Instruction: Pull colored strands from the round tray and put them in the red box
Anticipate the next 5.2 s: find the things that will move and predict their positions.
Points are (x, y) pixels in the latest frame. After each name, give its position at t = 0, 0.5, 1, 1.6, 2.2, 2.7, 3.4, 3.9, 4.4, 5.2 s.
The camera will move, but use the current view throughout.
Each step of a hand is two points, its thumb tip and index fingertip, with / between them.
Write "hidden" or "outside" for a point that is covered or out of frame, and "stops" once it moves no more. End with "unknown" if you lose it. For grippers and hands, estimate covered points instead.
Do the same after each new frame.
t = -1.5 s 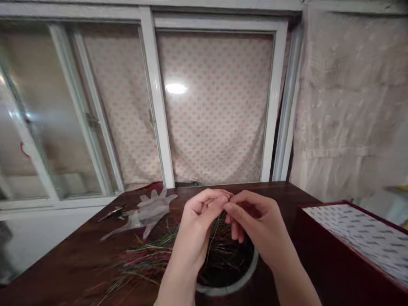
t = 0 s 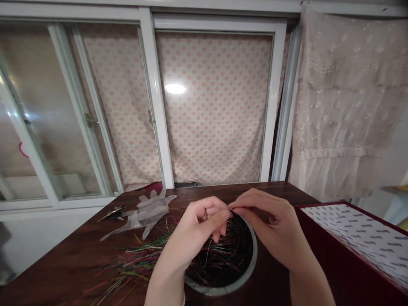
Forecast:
thin green strand: (209, 247) (206, 253) (204, 256) (201, 260) (205, 254) (206, 256) (202, 256) (196, 272) (225, 214) (223, 220)
left hand: (232, 211)/(231, 224) (229, 207)/(226, 222) (228, 208)/(225, 225) (227, 209)/(228, 222) (227, 208)/(226, 225) (228, 219)/(233, 233) (226, 201)/(226, 220) (229, 204)/(232, 214) (226, 200)/(227, 207) (226, 202)/(228, 210)
right hand: (238, 208)/(231, 213) (238, 209)/(232, 213) (241, 215)/(228, 216) (244, 212)/(231, 215) (236, 213)/(234, 216) (241, 214)/(237, 225) (237, 209)/(230, 206) (239, 207)/(235, 210) (233, 198)/(236, 209) (234, 197)/(230, 196)

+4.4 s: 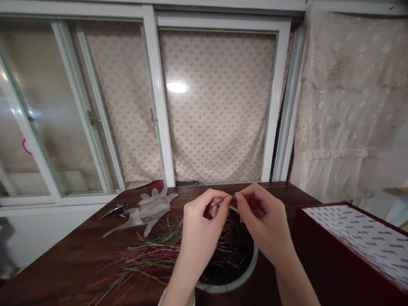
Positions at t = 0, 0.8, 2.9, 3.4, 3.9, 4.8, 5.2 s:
thin red strand: hidden hidden hidden hidden hidden (197, 206) (201, 193)
left hand: (229, 199)/(230, 205) (229, 200)/(231, 209) (149, 196)/(149, 194) unknown
right hand: (236, 197)/(239, 207) (237, 195)/(233, 195) unknown

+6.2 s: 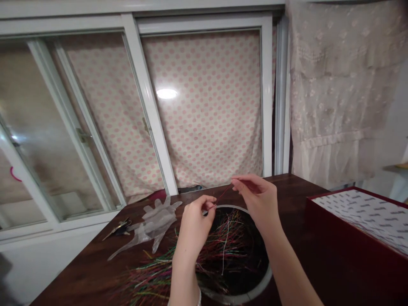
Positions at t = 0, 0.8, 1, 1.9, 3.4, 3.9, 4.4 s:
thin red strand: (222, 194) (226, 194) (226, 193) (227, 196) (230, 199) (226, 193) (226, 187)
left hand: (215, 206)/(217, 198) (226, 199)/(228, 198) (225, 198)/(228, 200) (227, 199)/(229, 199) (227, 201)/(234, 198) (224, 195)/(233, 195) (220, 190)/(217, 189)
right hand: (234, 182)/(232, 180) (230, 187)/(226, 185) (228, 192)/(227, 182) (230, 191)/(230, 188) (231, 192)/(230, 190) (233, 189)/(231, 189) (234, 183)/(234, 181)

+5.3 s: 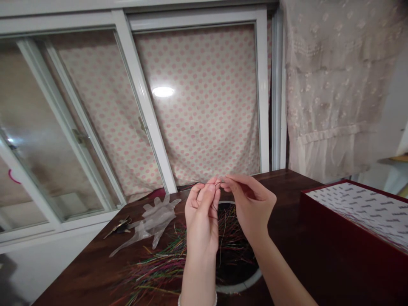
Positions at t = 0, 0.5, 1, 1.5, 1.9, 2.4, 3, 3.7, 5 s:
thin red strand: (221, 182) (222, 180) (223, 181) (222, 181) (219, 183) (218, 183) (223, 183) (165, 216) (224, 231)
left hand: (214, 186)/(206, 185) (216, 185)/(207, 184) (215, 186)/(206, 184) (213, 186)/(206, 183) (212, 186)/(205, 184) (211, 186)/(205, 184) (213, 188)/(212, 186) (209, 192)/(205, 193) (234, 207)/(228, 202)
right hand: (229, 181)/(228, 177) (231, 180)/(229, 180) (231, 180)/(229, 181) (230, 184)/(229, 179) (227, 189)/(221, 185) (227, 189)/(220, 185) (230, 180)/(228, 179) (227, 185)/(224, 189) (233, 187)/(232, 190)

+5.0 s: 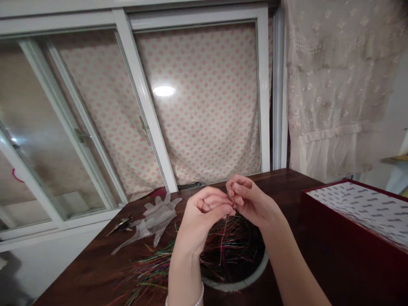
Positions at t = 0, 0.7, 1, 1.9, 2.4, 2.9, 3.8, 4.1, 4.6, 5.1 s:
thin red strand: (224, 229) (225, 229) (230, 235) (238, 240) (228, 193) (222, 195) (256, 250) (205, 196) (196, 201) (193, 203)
left hand: (234, 206)/(228, 200) (228, 203)/(206, 212) (227, 200)/(204, 210) (229, 198)/(206, 208) (224, 192)/(217, 209) (226, 192)/(230, 189) (202, 186)/(201, 182) (197, 187)/(195, 183) (183, 187)/(182, 185) (164, 189)/(162, 187)
right hand: (233, 186)/(232, 189) (228, 184)/(227, 183) (229, 182)/(231, 178) (232, 185)/(240, 182) (228, 180)/(238, 183) (223, 185)/(236, 190) (211, 183)/(209, 196) (205, 194)/(207, 211) (205, 208)/(204, 215) (213, 207)/(208, 206)

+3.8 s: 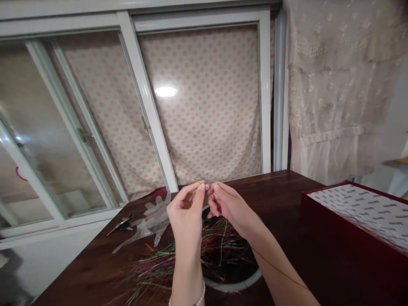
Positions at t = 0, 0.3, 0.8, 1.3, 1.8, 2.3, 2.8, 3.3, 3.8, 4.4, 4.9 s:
thin red strand: (256, 251) (206, 196) (197, 201) (194, 203) (207, 202) (346, 193) hidden hidden hidden hidden hidden
left hand: (204, 186)/(202, 182) (198, 187)/(196, 183) (185, 188)/(183, 185) (166, 189)/(164, 187) (180, 187)/(178, 183) (191, 207)/(189, 203) (189, 224)/(187, 222) (196, 231)/(195, 224) (203, 221)/(201, 223) (200, 227)/(203, 226) (206, 221)/(204, 222)
right hand: (212, 184)/(210, 196) (207, 194)/(209, 212) (207, 208)/(205, 215) (215, 207)/(209, 206) (226, 216)/(222, 220) (354, 202)/(348, 199) (402, 230)/(398, 231) (376, 226)/(357, 204) (221, 221)/(214, 219) (206, 222)/(209, 225) (205, 222)/(209, 226)

